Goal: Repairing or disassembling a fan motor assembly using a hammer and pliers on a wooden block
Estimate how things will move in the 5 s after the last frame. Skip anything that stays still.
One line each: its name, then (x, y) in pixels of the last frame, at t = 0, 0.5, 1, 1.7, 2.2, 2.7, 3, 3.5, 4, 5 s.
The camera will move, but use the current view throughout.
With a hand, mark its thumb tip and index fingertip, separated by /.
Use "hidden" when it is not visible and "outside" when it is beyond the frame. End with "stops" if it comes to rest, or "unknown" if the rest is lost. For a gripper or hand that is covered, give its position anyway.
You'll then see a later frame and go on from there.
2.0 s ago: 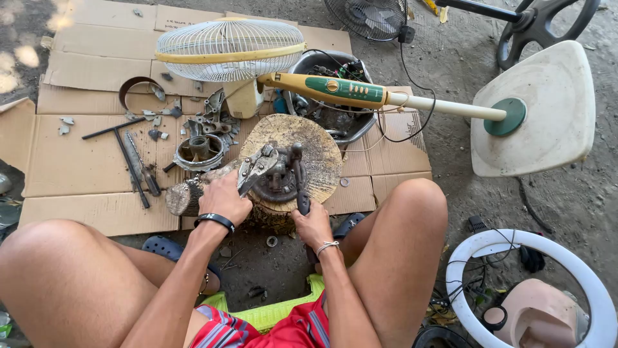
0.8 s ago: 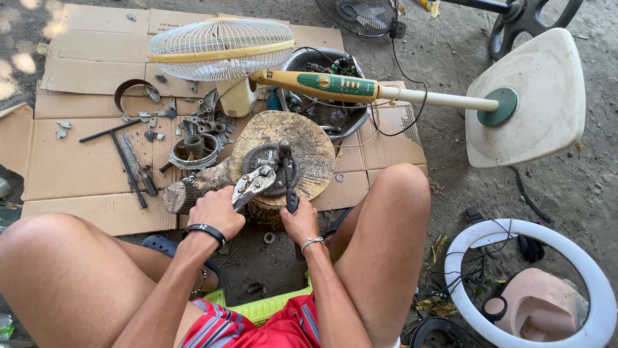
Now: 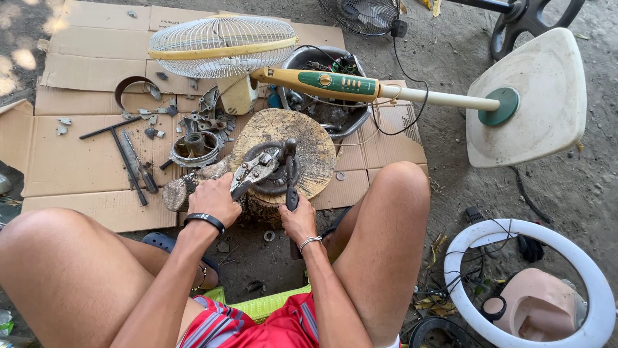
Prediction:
ball-peen hammer: (291, 180) (293, 180) (291, 180) (291, 182) (291, 179) (293, 166) (295, 170) (305, 197) (301, 198) (285, 181)
locking pliers: (251, 173) (248, 173) (238, 181) (243, 188) (243, 188) (253, 189) (244, 183) (238, 181) (241, 182) (242, 171)
left hand: (225, 202)/(230, 188) (222, 205)/(228, 194) (216, 211)/(222, 207) (244, 217)/(237, 212) (238, 221)/(236, 217) (236, 218)/(240, 213) (234, 212)/(233, 205) (229, 210)/(229, 205) (230, 209)/(228, 208) (221, 203)/(227, 194)
right hand: (285, 207)/(288, 210) (285, 208)/(288, 210) (284, 209)/(287, 211) (285, 209)/(289, 210) (287, 207)/(291, 211) (283, 204)/(288, 208) (286, 205)/(294, 210) (293, 221)/(296, 222) (290, 224)/(293, 227) (276, 208)/(278, 213)

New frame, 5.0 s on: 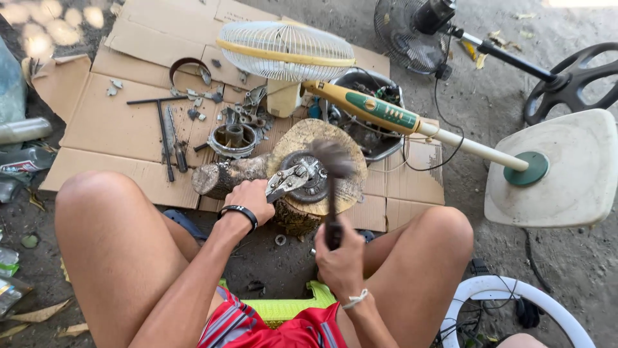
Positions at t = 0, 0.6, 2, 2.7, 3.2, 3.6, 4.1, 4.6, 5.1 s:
ball-peen hammer: (333, 201) (337, 221) (327, 219) (329, 217) (330, 218) (328, 219) stops
locking pliers: (287, 181) (277, 172) (288, 171) (289, 167) (291, 172) (290, 172) (294, 174) (290, 181) (287, 185)
small metal motor part: (311, 167) (302, 156) (307, 156) (309, 153) (312, 156) (310, 157) (310, 158) (313, 170) (312, 171)
left hand: (261, 207)/(267, 200) (257, 195)/(263, 191) (269, 199)/(268, 194) (277, 186)/(276, 179) (272, 198)/(277, 191) (268, 195)/(272, 189) (278, 197)/(276, 190) (273, 207)/(272, 201) (263, 206)/(270, 194)
right hand: (319, 226)/(320, 230) (327, 246)/(332, 256) (318, 247)/(320, 250) (318, 245)/(318, 247) (318, 245)/(319, 249) (317, 247)/(317, 250) stops

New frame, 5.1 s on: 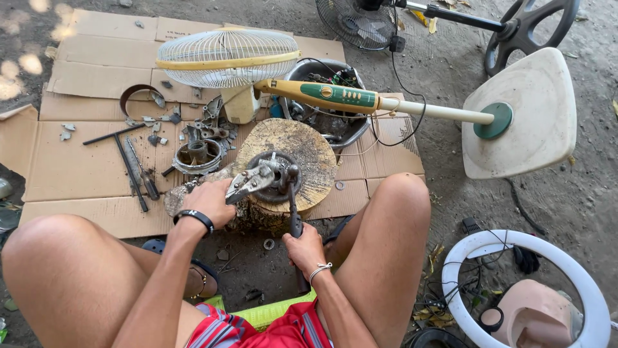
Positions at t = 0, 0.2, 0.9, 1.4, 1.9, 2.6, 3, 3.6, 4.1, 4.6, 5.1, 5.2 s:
ball-peen hammer: (295, 211) (294, 210) (294, 203) (297, 201) (299, 204) (299, 205) (301, 206) (353, 161) (309, 212) (310, 213) (307, 192) (306, 191)
locking pliers: (248, 183) (255, 182) (253, 166) (257, 175) (261, 174) (261, 178) (266, 171) (262, 173) (261, 178) (242, 158) (261, 168) (258, 171)
small metal motor part: (273, 164) (274, 164) (278, 163) (273, 160) (269, 160) (271, 161) (271, 158) (269, 159) (278, 160) (288, 161) stops
left hand: (227, 208)/(233, 195) (229, 196)/(236, 188) (229, 185)/(236, 172) (232, 191)/(242, 171) (234, 188)/(243, 173) (228, 185)/(243, 172) (238, 184)/(246, 174) (235, 175)/(237, 176) (234, 183)/(235, 181) (215, 172)/(223, 158) (237, 184)/(243, 172) (232, 188)/(239, 184)
right hand: (288, 240)/(289, 243) (289, 240)/(289, 243) (289, 231)/(291, 233) (292, 232)/(293, 233) (295, 233)/(295, 233) (295, 233)/(295, 232) (296, 234)/(297, 236) (311, 206)/(319, 208) (304, 243)/(306, 246) (300, 236)/(303, 238) (301, 217)/(302, 218) (298, 218)/(300, 219)

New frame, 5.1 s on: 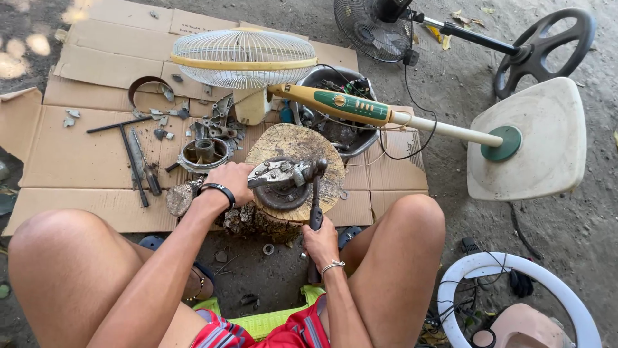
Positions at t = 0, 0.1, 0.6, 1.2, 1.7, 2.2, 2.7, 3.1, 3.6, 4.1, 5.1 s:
ball-peen hammer: (316, 203) (315, 202) (310, 204) (302, 208) (303, 213) (309, 229) (307, 239) (310, 225) (310, 233) stops
locking pliers: (270, 175) (267, 178) (265, 193) (260, 178) (264, 176) (265, 175) (264, 172) (264, 172) (273, 189) (275, 186) (270, 177)
small metal motor part: (298, 175) (297, 173) (294, 198) (286, 178) (288, 182) (289, 181) (292, 167) (297, 167) (298, 171) (298, 169) hidden
left hand: (246, 189)/(252, 177) (240, 194)/(247, 190) (235, 207)/(243, 201) (233, 197)/(240, 181) (236, 195)/(244, 180) (238, 196)/(237, 187) (242, 186)/(235, 182) (242, 193)/(236, 188) (239, 199)/(252, 193) (246, 197)/(254, 191) (240, 193)/(245, 187)
right hand: (308, 228)/(308, 230) (305, 230)/(307, 230) (302, 235)/(304, 235) (296, 239)/(297, 240) (297, 243)/(298, 242) (296, 257)/(301, 251) (299, 262)/(300, 265) (297, 251)/(301, 251) (297, 254)/(299, 255) (294, 255)/(295, 256) (310, 261)/(310, 260)

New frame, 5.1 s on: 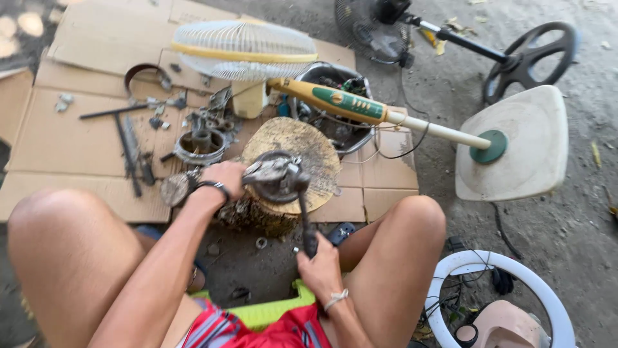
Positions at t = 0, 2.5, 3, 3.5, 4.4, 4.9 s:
ball-peen hammer: (306, 224) hidden hidden (324, 225) (314, 209) (319, 207)
locking pliers: (265, 172) (113, 163) hidden hidden (184, 170) (184, 170)
dark-handled screwdriver: (144, 162) hidden hidden hidden (293, 159) (294, 164)
left hand: (234, 187)/(239, 181) (161, 168)/(142, 168) (295, 140)/(288, 134) (291, 161)/(284, 158) (273, 190)/(273, 172) (267, 185)/(272, 172)

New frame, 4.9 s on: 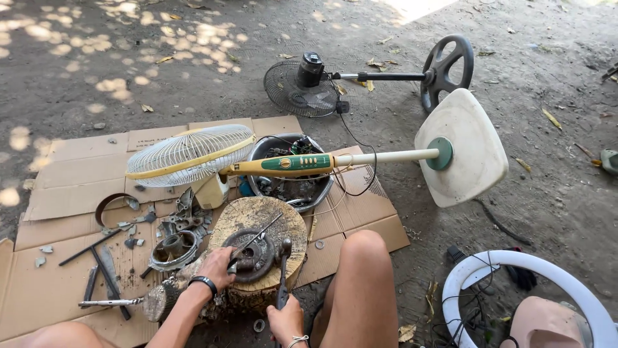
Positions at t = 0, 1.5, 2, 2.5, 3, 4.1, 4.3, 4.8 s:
ball-peen hammer: (283, 283) (282, 289) (281, 290) (280, 290) (279, 288) (278, 293) (276, 291) (271, 256)
dark-handled screwdriver: (246, 246) (218, 245) (222, 247) (223, 248) (220, 245) (225, 238) (227, 237) (237, 237)
left hand: (231, 274)/(232, 258) (227, 234)/(222, 233) (232, 236)/(227, 235) (234, 235)/(227, 234) (231, 233)/(225, 232) (237, 232)/(233, 231) (237, 232)/(234, 230) (246, 238)/(243, 228)
right hand: (275, 311)/(278, 312) (273, 318)/(275, 318) (272, 318)/(275, 318) (271, 318)/(274, 318) (270, 317)/(273, 318) (271, 321)/(272, 321) (270, 322)/(272, 322) (264, 303)/(266, 299)

